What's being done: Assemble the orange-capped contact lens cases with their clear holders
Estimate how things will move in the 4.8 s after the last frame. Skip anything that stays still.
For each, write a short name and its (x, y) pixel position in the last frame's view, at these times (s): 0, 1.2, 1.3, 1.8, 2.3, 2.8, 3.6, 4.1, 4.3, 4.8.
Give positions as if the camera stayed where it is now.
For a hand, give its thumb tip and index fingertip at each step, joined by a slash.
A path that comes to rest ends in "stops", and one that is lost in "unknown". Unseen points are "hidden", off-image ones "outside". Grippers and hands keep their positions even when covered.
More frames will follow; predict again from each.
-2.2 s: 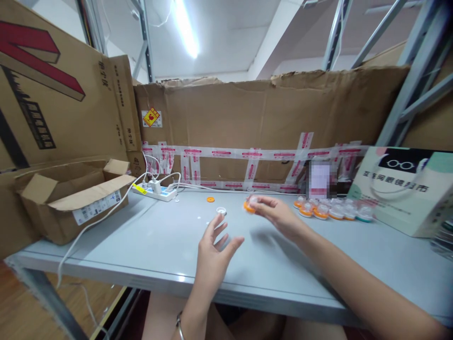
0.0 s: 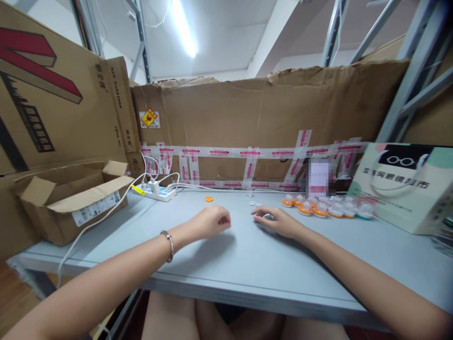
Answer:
orange round cap: (209, 198) (209, 198) (209, 198) (209, 198) (211, 191) (236, 232) stops
left hand: (225, 223)/(228, 226) (174, 221)/(175, 222) (173, 220)/(174, 222) (170, 220)/(172, 223) (172, 219)/(171, 222) (175, 216)/(174, 219) (232, 232)/(233, 234) (229, 231)/(234, 234) stops
right hand: (256, 218)/(253, 218) (254, 220)/(251, 221) (254, 220)/(251, 221) (216, 201)/(217, 199) (212, 195)/(212, 191) (238, 241)/(235, 227) (234, 242)/(231, 224) (234, 239)/(235, 224) (233, 238)/(237, 232) (233, 238)/(235, 235)

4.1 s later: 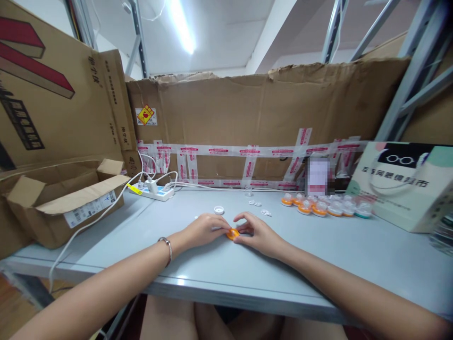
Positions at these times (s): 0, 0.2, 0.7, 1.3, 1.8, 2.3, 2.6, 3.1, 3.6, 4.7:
left hand: (230, 232)/(234, 235) (229, 234)/(234, 236) (229, 236)/(235, 238) (228, 236)/(235, 238) (228, 236)/(234, 239) (226, 238)/(233, 241) (225, 235)/(232, 237) (190, 218)/(193, 215) (196, 219)/(196, 219) (225, 233)/(228, 235)
right hand: (235, 240)/(235, 225) (233, 239)/(237, 232) (234, 239)/(236, 236) (233, 240)/(234, 238) (233, 239)/(233, 238) (233, 240)/(233, 241) (233, 240)/(234, 243) (232, 236)/(232, 232) (232, 236)/(231, 229) (232, 238)/(230, 226)

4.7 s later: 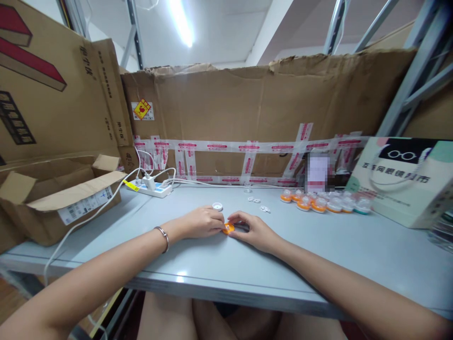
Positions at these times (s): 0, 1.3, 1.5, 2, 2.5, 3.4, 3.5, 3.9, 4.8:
tiny white plastic piece: hidden (235, 208) (236, 209) (239, 215) (276, 229) (244, 226) (243, 227) (238, 220) (236, 226)
left hand: (223, 229)/(225, 231) (234, 203)/(235, 205) (234, 210)/(236, 211) (227, 213)/(230, 213) (225, 239)/(230, 227) (227, 235)/(231, 226) stops
right hand: (230, 234)/(228, 223) (236, 212)/(235, 209) (238, 211)/(236, 210) (241, 215)/(239, 216) (276, 226)/(275, 220) (243, 229)/(241, 227) (245, 228)/(242, 227) (239, 222)/(236, 223) (235, 228)/(231, 224)

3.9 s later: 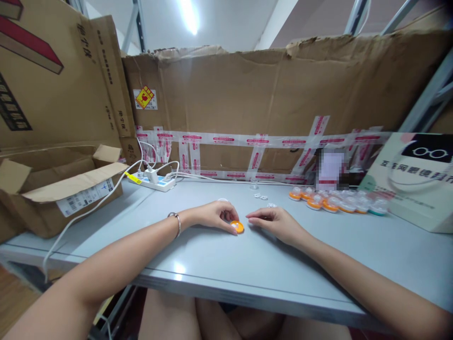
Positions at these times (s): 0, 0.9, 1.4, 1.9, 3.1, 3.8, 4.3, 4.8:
orange round cap: (238, 227) (238, 227) (237, 227) (242, 220) (247, 214) stops
white round holder: (223, 200) (223, 200) (223, 200) hidden (225, 203) (237, 204) (241, 209) (243, 211)
left hand: (237, 235)/(240, 224) (237, 236)/(240, 224) (238, 236)/(240, 224) (242, 228)/(244, 217) (228, 210)/(232, 203) (239, 210)/(241, 201) (239, 215)/(243, 206) (240, 217)/(245, 207)
right hand: (249, 220)/(245, 221) (244, 226)/(240, 222) (243, 234)/(240, 230) (244, 227)/(247, 212) (245, 219)/(243, 208) (243, 217)/(238, 208) (243, 217)/(237, 209) (244, 218)/(244, 207)

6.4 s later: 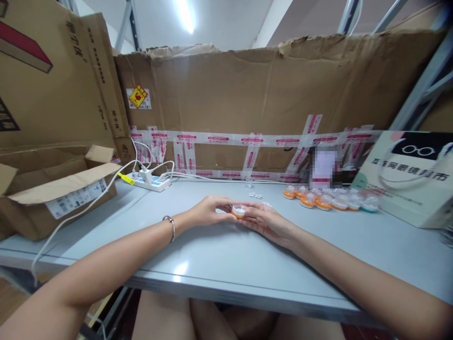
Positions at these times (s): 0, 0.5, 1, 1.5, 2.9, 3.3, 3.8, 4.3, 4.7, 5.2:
white round holder: (239, 210) (241, 209) (243, 209) (241, 207) (226, 215) (226, 215) (225, 214) (224, 213) (223, 213) (233, 212)
left hand: (237, 220)/(243, 206) (236, 214)/(240, 206) (236, 215)/(246, 209) (234, 215)/(243, 209) (236, 221)/(235, 221) (234, 220)/(235, 218) (234, 221)/(237, 220) (235, 214)/(233, 213) (227, 219)/(231, 212) (233, 219)/(238, 208)
right hand: (242, 209)/(241, 205) (243, 209)/(243, 207) (245, 208)/(240, 205) (241, 216)/(235, 208) (235, 231)/(242, 218) stops

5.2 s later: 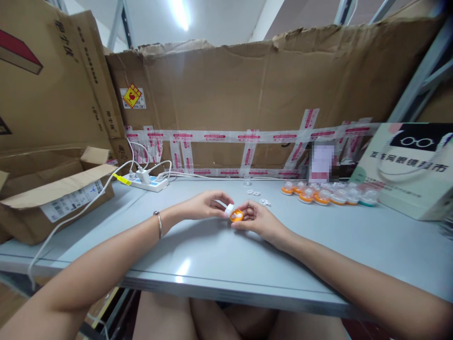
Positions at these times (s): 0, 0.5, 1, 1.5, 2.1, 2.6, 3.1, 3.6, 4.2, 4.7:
white round holder: (229, 210) (231, 212) (232, 212) (233, 214) (234, 214) (233, 217) (233, 213) (211, 210) hidden hidden
left hand: (229, 217)/(234, 206) (229, 218)/(236, 208) (225, 216)/(235, 210) (223, 215)/(235, 215) (225, 216)/(235, 213) (226, 219)/(234, 220) (233, 217)/(239, 213) (216, 216)/(220, 213) (233, 212)/(231, 208) (233, 208)/(234, 208)
right hand: (231, 227)/(239, 212) (232, 224)/(237, 212) (233, 222)/(236, 212) (233, 223)/(235, 212) (232, 225)/(234, 212) (232, 225)/(234, 215) (230, 221)/(236, 210) (233, 223)/(236, 208) (235, 212)/(234, 206) (236, 211)/(239, 208)

